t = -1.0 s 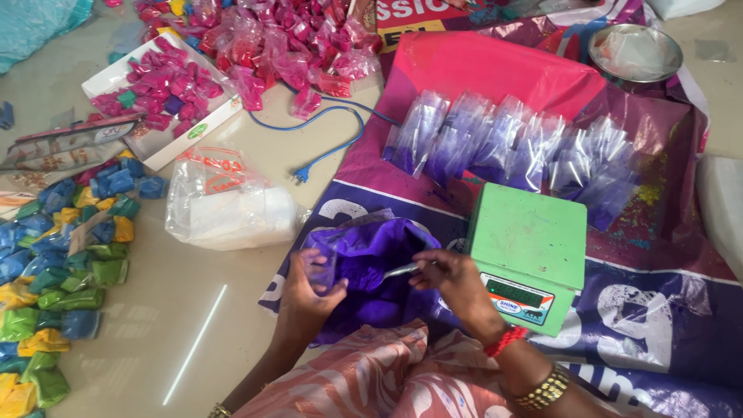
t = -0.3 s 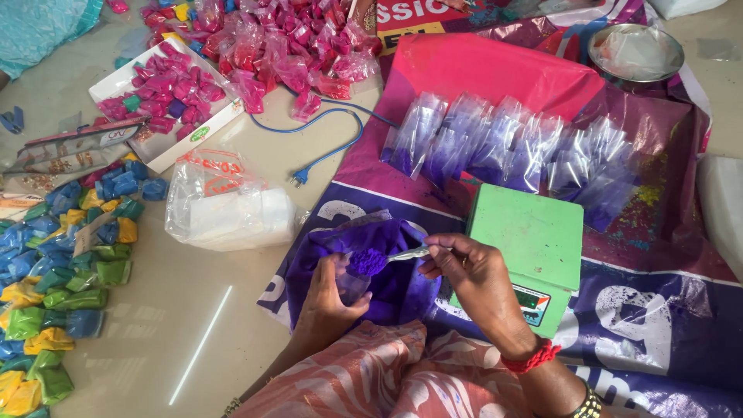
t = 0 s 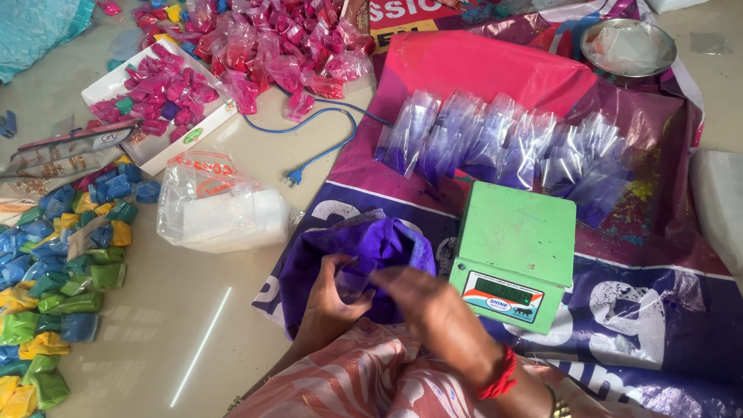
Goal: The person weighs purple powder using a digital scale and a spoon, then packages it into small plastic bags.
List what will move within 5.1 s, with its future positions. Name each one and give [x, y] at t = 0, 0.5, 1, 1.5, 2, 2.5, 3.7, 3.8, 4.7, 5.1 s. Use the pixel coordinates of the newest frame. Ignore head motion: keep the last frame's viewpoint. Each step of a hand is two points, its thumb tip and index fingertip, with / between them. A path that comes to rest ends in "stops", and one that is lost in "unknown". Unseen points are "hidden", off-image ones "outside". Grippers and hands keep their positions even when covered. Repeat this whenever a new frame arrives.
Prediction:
metal spoon: [397, 255] [401, 253] [392, 261] [386, 268] [380, 274] [393, 284] [400, 249] [397, 254] [388, 260] [389, 258]
small clear plastic bag: [353, 280] [317, 268] [309, 269] [316, 271] [318, 272] [322, 272] [342, 278] [345, 280] [353, 279] [352, 276]
left hand: [372, 295]/[349, 258] [339, 276]/[317, 254] [333, 275]/[307, 252] [338, 278]/[313, 255] [341, 280]/[318, 257] [344, 279]/[321, 256] [361, 292]/[340, 264] [364, 293]/[344, 263] [371, 295]/[353, 253] [369, 292]/[354, 258]
right hand: [404, 297]/[379, 271] [426, 265]/[419, 243] [401, 273]/[383, 261] [410, 284]/[384, 275] [411, 274]/[394, 268] [414, 280]/[403, 275] [444, 245]/[431, 242] [438, 250]/[425, 246] [417, 263]/[406, 254] [420, 258]/[409, 252]

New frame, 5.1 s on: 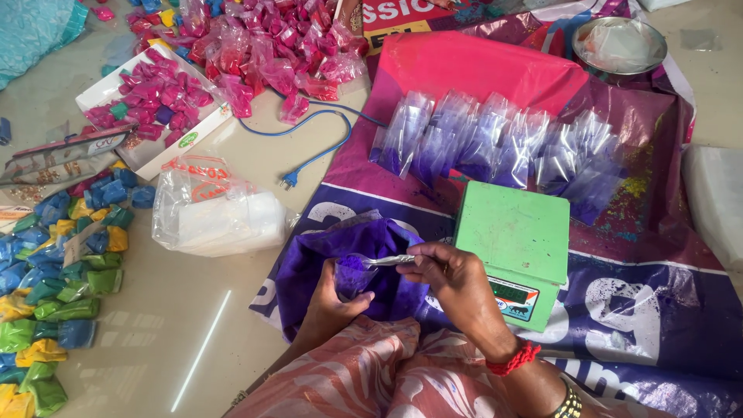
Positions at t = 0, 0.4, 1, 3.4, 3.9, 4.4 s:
metal spoon: [389, 260] [395, 256] [396, 282] stops
small clear plastic bag: [352, 279] [350, 279] [318, 274] [505, 216] stops
left hand: [369, 294]/[353, 260] [366, 294]/[349, 263] [312, 272]/[338, 251] unknown
right hand: [420, 259]/[408, 253] [434, 251]/[422, 248] [413, 278]/[407, 264] [553, 227]/[551, 210] [552, 224]/[550, 208] [561, 208]/[558, 195]

